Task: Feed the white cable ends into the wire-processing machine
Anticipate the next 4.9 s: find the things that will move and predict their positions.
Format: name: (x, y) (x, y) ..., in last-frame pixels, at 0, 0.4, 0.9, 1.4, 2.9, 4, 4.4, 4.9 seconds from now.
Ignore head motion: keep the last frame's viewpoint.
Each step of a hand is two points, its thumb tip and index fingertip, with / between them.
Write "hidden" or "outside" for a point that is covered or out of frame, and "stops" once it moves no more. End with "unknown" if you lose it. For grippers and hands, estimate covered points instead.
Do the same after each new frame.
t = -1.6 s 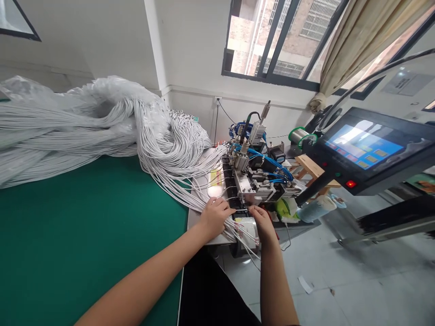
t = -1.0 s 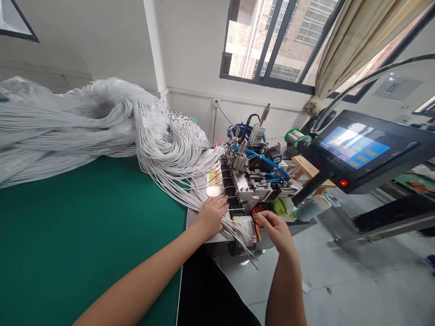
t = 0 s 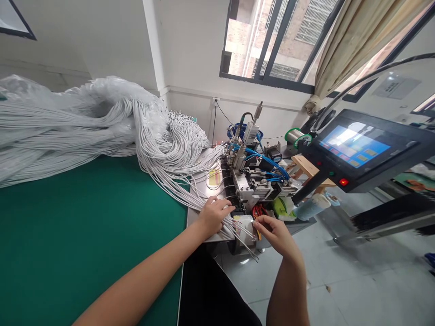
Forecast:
white cable: (245, 223) (243, 229) (244, 211) (242, 210) stops
right hand: (255, 223)/(255, 229) (251, 232)/(253, 239) (254, 209)/(253, 212) (254, 205)/(250, 204) (248, 206)/(249, 212) stops

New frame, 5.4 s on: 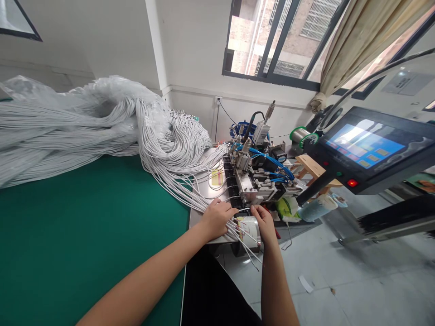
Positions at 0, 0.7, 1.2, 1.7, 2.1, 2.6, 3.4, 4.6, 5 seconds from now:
white cable: hidden hidden hidden hidden hidden (250, 228) (245, 214) (241, 209) (241, 209)
right hand: (251, 207)/(251, 214) (251, 205)/(254, 214) (250, 207)/(254, 214) (256, 209)/(258, 218) (267, 222)/(267, 229) (260, 231)/(260, 237) (258, 210)/(257, 214) (250, 207)/(254, 214) (250, 207)/(253, 215)

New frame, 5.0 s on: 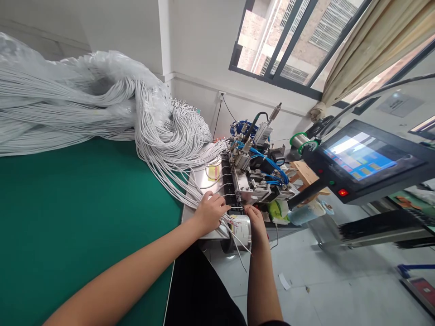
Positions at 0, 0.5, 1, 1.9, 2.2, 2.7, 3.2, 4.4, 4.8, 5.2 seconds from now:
white cable: hidden hidden (235, 221) (240, 211) (239, 212) (238, 207) (239, 206) hidden hidden hidden
white cable: hidden hidden hidden hidden hidden hidden hidden hidden (232, 221) (237, 208)
right hand: (245, 207)/(247, 214) (256, 213)/(253, 219) (245, 224)/(244, 226) (253, 213)/(251, 215) (252, 207)/(248, 211) (246, 207)/(246, 212) (247, 206)/(246, 212) (251, 219)/(249, 224) (239, 221)/(238, 226) (248, 207)/(247, 211)

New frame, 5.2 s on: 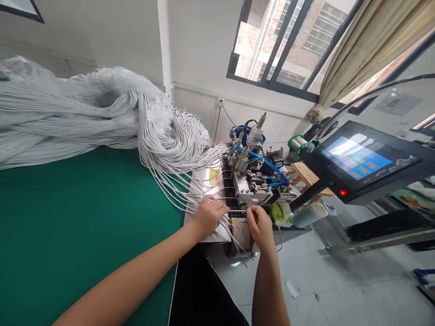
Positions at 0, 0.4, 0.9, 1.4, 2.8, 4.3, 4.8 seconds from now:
white cable: hidden hidden hidden hidden (230, 216) (238, 216) (240, 214)
left hand: (217, 212)/(229, 210) (216, 216)/(228, 214) (218, 216)/(233, 210) (217, 215)/(233, 210) (226, 210)/(232, 205) (218, 215)/(225, 217) (217, 215)/(230, 214)
right hand: (249, 210)/(247, 214) (245, 206)/(244, 210) (246, 208)/(247, 214) (246, 209)/(248, 216) (238, 221)/(235, 219) (250, 214)/(246, 213) (249, 214)/(247, 215)

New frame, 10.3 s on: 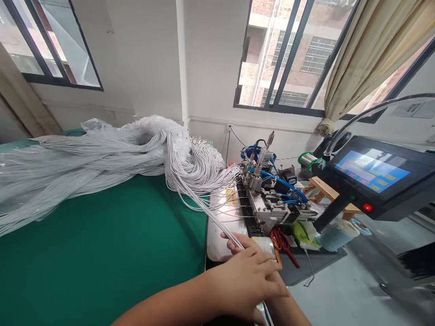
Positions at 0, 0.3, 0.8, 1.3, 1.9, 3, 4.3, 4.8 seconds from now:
bunch of white cables: (232, 238) (242, 243) (249, 242) (245, 243) (247, 246) (245, 246) (244, 244) (242, 241)
white cable: hidden hidden (258, 248) (257, 228) (259, 230) (255, 229) hidden hidden
white cable: hidden hidden hidden hidden hidden hidden (245, 240) (252, 225)
left hand: (271, 318)/(287, 290) (224, 248)/(240, 228) (242, 234)/(250, 232) (245, 230)/(247, 230) (236, 233)/(252, 230) (235, 235)/(247, 229) (236, 234)/(247, 227) (239, 223)/(243, 221)
right hand: (229, 252)/(225, 259) (246, 241)/(236, 248) (270, 246)/(264, 252) (268, 226)/(265, 228) (267, 228)/(264, 230) (270, 230)/(271, 238) (249, 241)/(249, 247) (260, 226)/(260, 230)

